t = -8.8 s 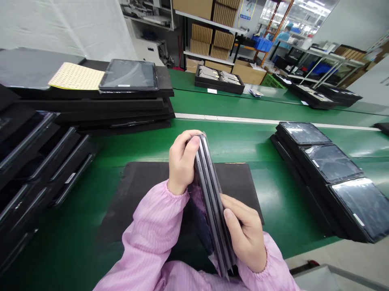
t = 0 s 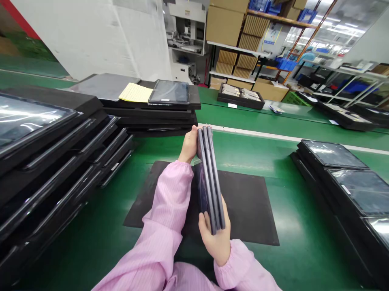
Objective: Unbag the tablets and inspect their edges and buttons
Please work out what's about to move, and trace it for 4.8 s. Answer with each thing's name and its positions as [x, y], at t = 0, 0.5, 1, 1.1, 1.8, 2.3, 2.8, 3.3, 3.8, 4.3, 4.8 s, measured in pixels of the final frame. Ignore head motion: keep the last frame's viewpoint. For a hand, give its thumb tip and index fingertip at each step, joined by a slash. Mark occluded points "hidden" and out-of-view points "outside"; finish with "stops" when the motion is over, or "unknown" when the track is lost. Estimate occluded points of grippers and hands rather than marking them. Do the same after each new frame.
stack of three bagged gray tablets: [210, 179] [206, 176] [206, 180] [205, 181] [205, 180] [204, 181] [205, 182] [205, 189] [207, 199] [210, 204] [216, 206]
left hand: [196, 122]/[208, 132] [189, 122]/[205, 130] [185, 121]/[206, 130] [185, 121]/[207, 129] [184, 122]/[205, 130] [184, 122]/[204, 131] [185, 122]/[206, 132] [186, 127]/[209, 134] [190, 132]/[214, 134] [195, 138]/[214, 142] [217, 180]/[225, 145]

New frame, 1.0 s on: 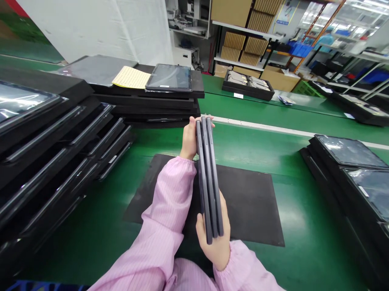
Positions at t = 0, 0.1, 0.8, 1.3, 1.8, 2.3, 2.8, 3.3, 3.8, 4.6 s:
stack of three bagged gray tablets: [209, 178] [208, 179] [209, 178] [208, 181] [209, 181] [208, 190] [211, 203] [214, 210] [223, 215] [219, 220]
left hand: [187, 110]/[211, 122] [186, 109]/[212, 120] [185, 110]/[209, 122] [185, 111]/[208, 122] [186, 111]/[210, 123] [186, 117]/[215, 125] [192, 122]/[221, 126] [198, 130]/[220, 135] [225, 184]/[235, 140] [220, 172]/[229, 149]
right hand: [202, 214]/[216, 188] [202, 216]/[217, 190] [202, 214]/[217, 188] [215, 252]/[221, 190] [208, 240]/[221, 190] [207, 251]/[220, 196] [217, 224]/[223, 192] [222, 209]/[230, 175] [229, 173]/[237, 135] [230, 191]/[239, 151]

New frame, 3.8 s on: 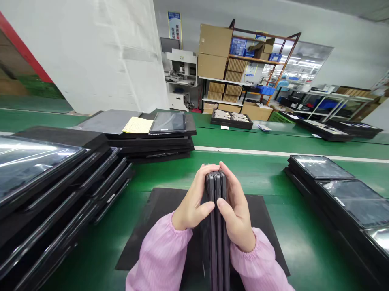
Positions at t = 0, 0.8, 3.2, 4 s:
stack of three bagged gray tablets: [216, 231] [213, 234] [215, 204] [203, 205]
left hand: [216, 205]/[220, 170] [211, 196]/[217, 177] [182, 169]/[186, 181] [198, 235]/[187, 198]
right hand: [218, 196]/[220, 167] [220, 210]/[221, 179] [198, 222]/[199, 215] [199, 212]/[198, 192]

